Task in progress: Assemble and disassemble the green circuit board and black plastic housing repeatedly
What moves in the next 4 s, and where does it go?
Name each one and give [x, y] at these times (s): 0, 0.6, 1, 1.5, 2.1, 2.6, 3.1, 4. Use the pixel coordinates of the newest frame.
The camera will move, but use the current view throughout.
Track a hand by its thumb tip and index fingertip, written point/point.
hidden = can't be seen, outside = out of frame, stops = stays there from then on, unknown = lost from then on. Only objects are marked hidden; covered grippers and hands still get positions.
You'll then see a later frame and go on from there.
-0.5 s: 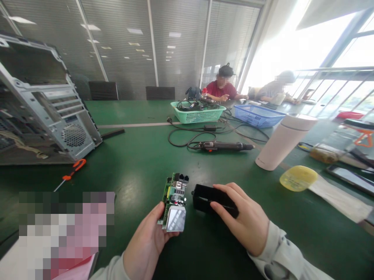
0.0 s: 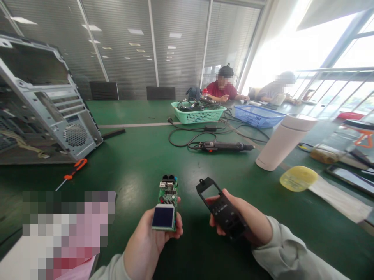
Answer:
green circuit board with display: [167, 203] [171, 203] [172, 202] [174, 203] [189, 225] [193, 236] [200, 218] [221, 206]
black plastic housing: [221, 208] [241, 190] [307, 202] [307, 203] [314, 204] stops
left hand: [163, 205]/[179, 202] [164, 206]/[180, 208] [164, 203]/[175, 203] [167, 206]/[177, 206] [192, 236]/[188, 219] [200, 248]/[192, 223] [197, 251]/[183, 203] [188, 244]/[195, 221]
right hand: [218, 186]/[204, 209] [242, 196]/[239, 181] [303, 202]/[298, 191] [305, 203]/[303, 186] [236, 223]/[225, 193] [192, 246]/[186, 217] [204, 226]/[198, 209] [225, 192]/[214, 203]

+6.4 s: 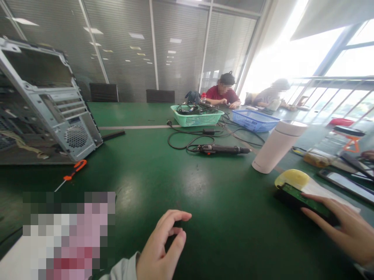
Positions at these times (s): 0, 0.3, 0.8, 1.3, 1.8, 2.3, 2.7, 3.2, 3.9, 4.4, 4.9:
green circuit board with display: [306, 202] [279, 200] [193, 215] [202, 205] [218, 198] [217, 193] [209, 204] [200, 217] [200, 223] [201, 236] [196, 233]
black plastic housing: [305, 207] [277, 203] [193, 218] [201, 213] [220, 201] [217, 198] [211, 202] [200, 217] [201, 219] [200, 214] [206, 206]
left hand: [180, 229]/[190, 219] [181, 230]/[190, 220] [181, 227]/[178, 205] [180, 231]/[182, 209] [179, 233]/[185, 214] [181, 233]/[189, 217] [179, 232]/[186, 216] [178, 226]/[182, 212] [179, 231]/[183, 220] [186, 242]/[190, 217] [188, 241]/[187, 220]
right hand: [304, 208]/[299, 197] [278, 210]/[273, 191] [199, 226]/[195, 210] [203, 216]/[201, 205] [220, 194]/[212, 211] [219, 197]/[206, 205] [218, 193]/[207, 200] [205, 226]/[197, 207] [200, 233]/[199, 208] [203, 245]/[198, 219] [212, 219]/[209, 187]

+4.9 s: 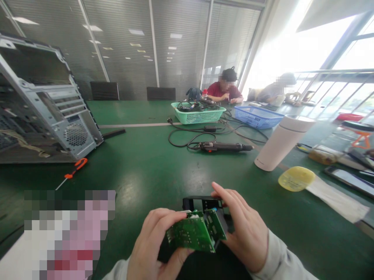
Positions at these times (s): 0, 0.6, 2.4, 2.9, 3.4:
green circuit board with display: [196, 232] [169, 215] hidden hidden [175, 206]
black plastic housing: [205, 206] [210, 202] [270, 185] [312, 199] [315, 194]
left hand: [187, 240]/[186, 219] [165, 203]/[178, 216] unknown
right hand: [212, 218]/[209, 186] [211, 207]/[208, 193] [269, 189]/[271, 179] [312, 201]/[321, 188] [276, 211]/[275, 197]

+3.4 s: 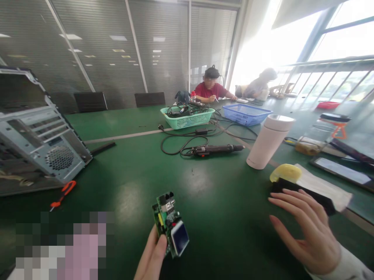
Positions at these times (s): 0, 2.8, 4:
green circuit board with display: [171, 226] [243, 204] [200, 225]
black plastic housing: [303, 195] [243, 207] [202, 227]
left hand: [162, 232]/[169, 220] [172, 246]/[181, 231] [170, 247]/[177, 226]
right hand: [271, 214]/[268, 201] [250, 215]/[237, 197] [202, 236]/[200, 223]

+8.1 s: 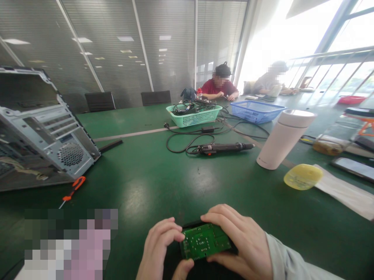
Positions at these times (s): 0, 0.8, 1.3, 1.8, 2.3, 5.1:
green circuit board with display: [206, 240] [201, 245] [182, 234] [176, 235] [173, 231] hidden
black plastic housing: [207, 236] [209, 220] [216, 210] [216, 223] [212, 219] [318, 206]
left hand: [186, 254]/[182, 239] [183, 257]/[184, 236] [171, 239]/[179, 224] [167, 235]/[180, 229] [162, 231]/[179, 240] unknown
right hand: [205, 259]/[200, 223] [217, 235]/[205, 207] [214, 212]/[211, 198] [212, 200]/[202, 238] [216, 204]/[201, 230] [203, 231]/[192, 198]

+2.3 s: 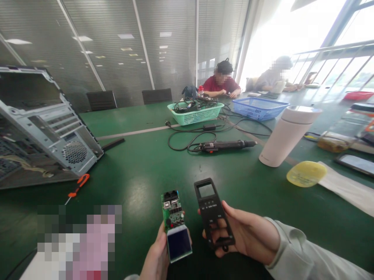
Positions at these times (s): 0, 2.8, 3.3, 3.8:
green circuit board with display: [176, 226] hidden [196, 240] [196, 238]
black plastic housing: [214, 215] [321, 202] stops
right hand: [218, 200]/[204, 226] [205, 226]/[194, 194] [198, 254]/[188, 207] [201, 263]/[193, 208]

